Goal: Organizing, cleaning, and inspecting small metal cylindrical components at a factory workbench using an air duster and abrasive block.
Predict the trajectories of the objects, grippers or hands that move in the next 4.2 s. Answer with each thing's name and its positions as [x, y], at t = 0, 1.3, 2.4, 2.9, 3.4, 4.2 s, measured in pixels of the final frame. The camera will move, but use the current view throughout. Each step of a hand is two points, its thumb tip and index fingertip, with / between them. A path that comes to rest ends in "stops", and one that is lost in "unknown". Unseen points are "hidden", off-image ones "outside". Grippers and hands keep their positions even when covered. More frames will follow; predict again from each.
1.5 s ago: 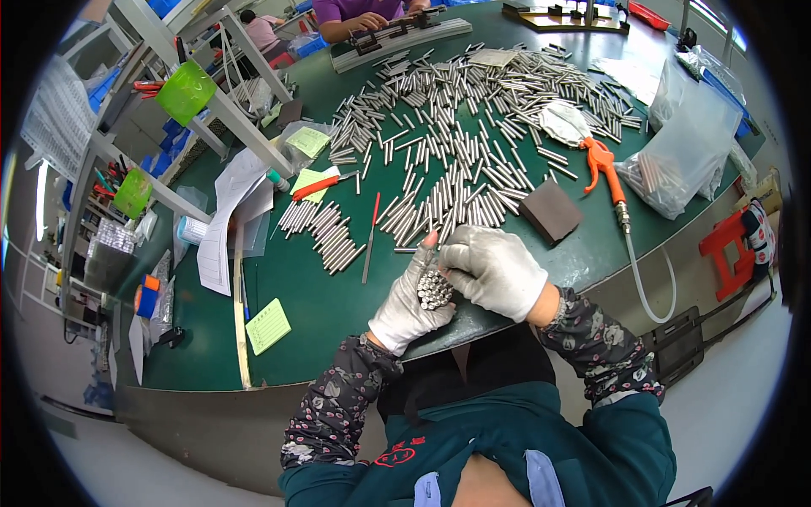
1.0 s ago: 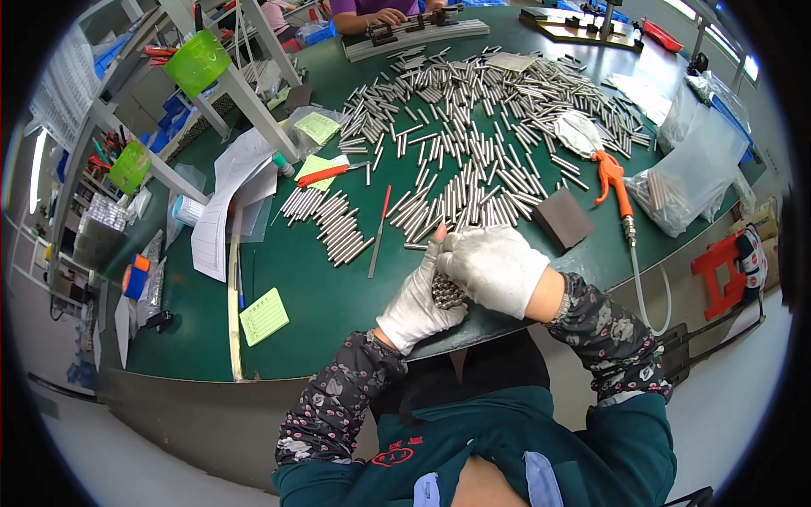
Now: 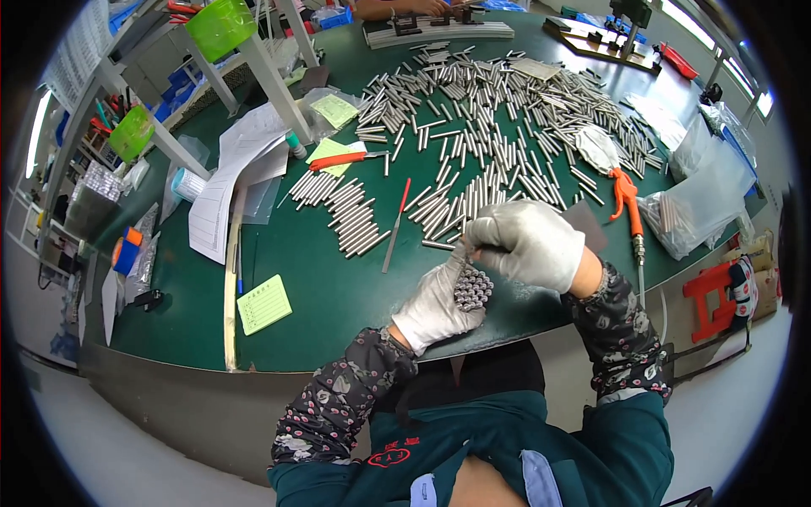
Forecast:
single metal pin: [465, 238] hidden hidden [356, 263] stops
left hand: [477, 311]/[468, 224] [474, 309]/[473, 233] [490, 310]/[497, 259] [483, 308]/[481, 264] [490, 307]/[492, 262] [480, 318]/[475, 278]
right hand: [481, 257]/[475, 247] [484, 270]/[477, 255] [383, 207]/[378, 201] [497, 271]/[493, 258] [491, 279]/[488, 265] [477, 311]/[476, 281]

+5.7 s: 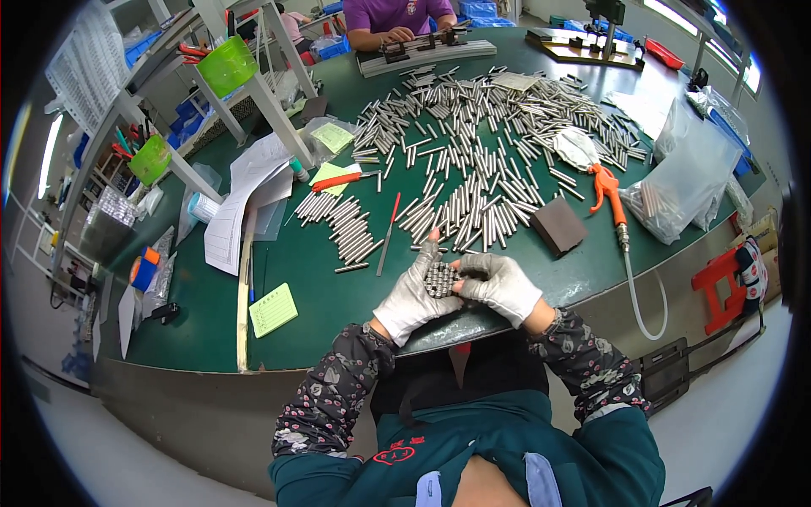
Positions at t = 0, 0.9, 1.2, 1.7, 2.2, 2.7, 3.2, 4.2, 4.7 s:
left hand: [462, 308]/[434, 224] [463, 316]/[434, 228] [460, 317]/[420, 227] [457, 320]/[421, 229] [452, 314]/[429, 224] [449, 314]/[433, 228] [451, 321]/[427, 232] [449, 319]/[429, 229] [462, 312]/[438, 237]

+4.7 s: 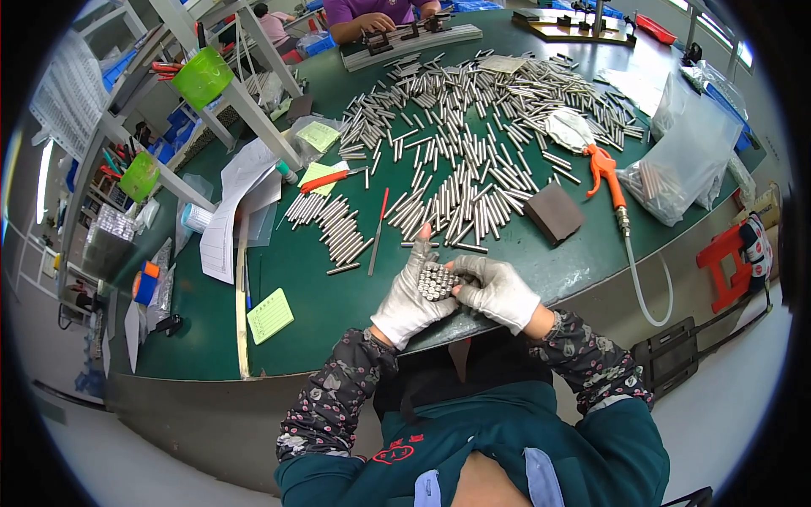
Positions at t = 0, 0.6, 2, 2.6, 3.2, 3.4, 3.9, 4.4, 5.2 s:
bundle of metal pins: [437, 281] [438, 283] [457, 292] [445, 285] stops
red-handled flat file: [379, 231] [379, 231] [380, 259] [472, 269] [479, 246] [469, 259] [461, 271] [470, 248] [472, 236]
left hand: [459, 306]/[429, 231] [454, 302]/[432, 229] [465, 311]/[458, 250] [458, 306]/[452, 248] [459, 308]/[454, 249] [457, 302]/[453, 244] [453, 303]/[443, 227] stops
right hand: [452, 291]/[445, 271] [469, 284]/[461, 269] [380, 237]/[380, 227] [478, 268]/[477, 261] [485, 249]/[486, 241] [478, 257]/[481, 251] [471, 263]/[473, 257] [476, 247]/[477, 242] [479, 240]/[481, 231]

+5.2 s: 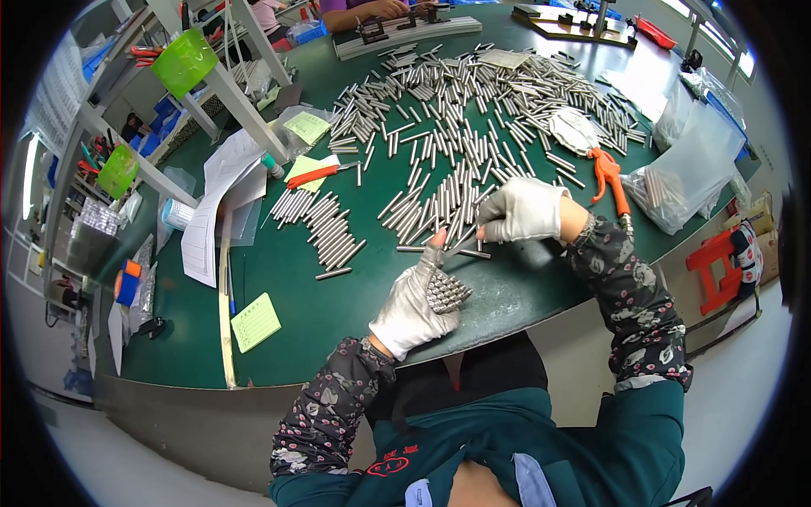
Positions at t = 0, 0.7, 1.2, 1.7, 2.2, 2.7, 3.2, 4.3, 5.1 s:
red-handled flat file: [471, 240] [454, 273] [465, 245] [463, 264] [428, 279] [443, 272] [461, 240] [477, 259] [477, 261]
left hand: [451, 309]/[440, 227] [448, 309]/[433, 226] [449, 313]/[435, 227] [448, 312]/[433, 227] [442, 295]/[434, 236] [456, 308]/[434, 228] [448, 313]/[432, 226] stops
right hand: [479, 244]/[481, 234] [464, 260]/[467, 253] [472, 244]/[475, 237] [469, 275]/[471, 263] [444, 283]/[436, 269] [457, 277]/[456, 264] [463, 241]/[487, 233] [480, 260]/[493, 254] [482, 264]/[497, 257]

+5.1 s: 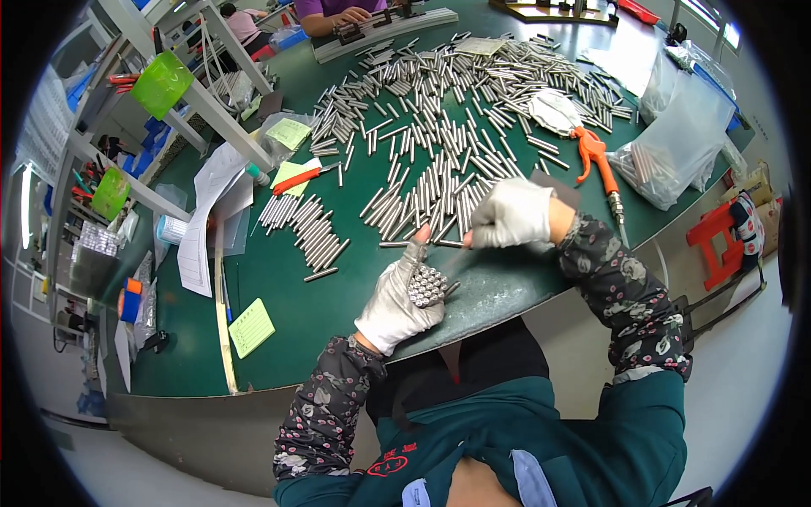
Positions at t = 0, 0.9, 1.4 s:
red-handled flat file: [461, 252] [444, 257] [436, 288]
right hand: [465, 255]/[481, 246] [451, 256]/[468, 246] [440, 276]/[463, 259]

